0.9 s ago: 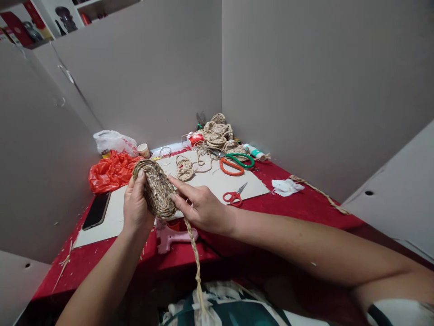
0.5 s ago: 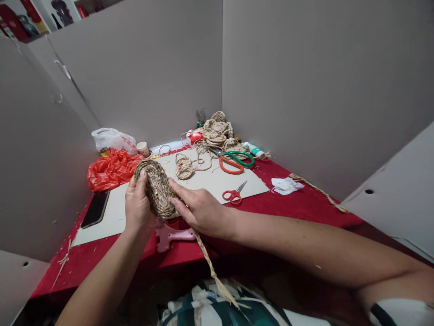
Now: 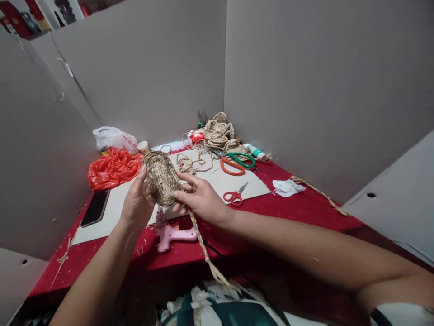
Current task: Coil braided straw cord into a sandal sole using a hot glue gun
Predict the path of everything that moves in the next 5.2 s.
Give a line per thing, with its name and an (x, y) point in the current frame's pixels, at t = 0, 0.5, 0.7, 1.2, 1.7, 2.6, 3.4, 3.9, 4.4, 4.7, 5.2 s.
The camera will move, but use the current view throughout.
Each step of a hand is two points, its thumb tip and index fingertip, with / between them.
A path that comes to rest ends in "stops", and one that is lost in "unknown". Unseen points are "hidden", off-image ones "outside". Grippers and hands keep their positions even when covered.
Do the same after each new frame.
coiled straw sole with braided cord tail: (162, 178) (147, 167) (133, 170) (130, 185) (136, 186) (148, 187) (157, 193) stops
pink hot glue gun: (168, 235) (168, 235) (168, 235) (168, 235) (167, 235) (186, 185) (188, 190) stops
left hand: (147, 168)/(156, 165) (153, 182)/(152, 178) (133, 182)/(132, 181) (121, 180)/(123, 181) (136, 188)/(136, 184) (148, 187)/(148, 184) (157, 191)/(160, 189) stops
right hand: (173, 193)/(171, 173) (165, 186)/(165, 171) (178, 181)/(176, 167) (173, 216)/(167, 204) (179, 239)/(170, 225) (175, 197)/(183, 204) (176, 197)/(176, 201) (176, 197)/(180, 202) (177, 198)/(183, 203) (176, 200)/(182, 205) (175, 202)/(183, 209)

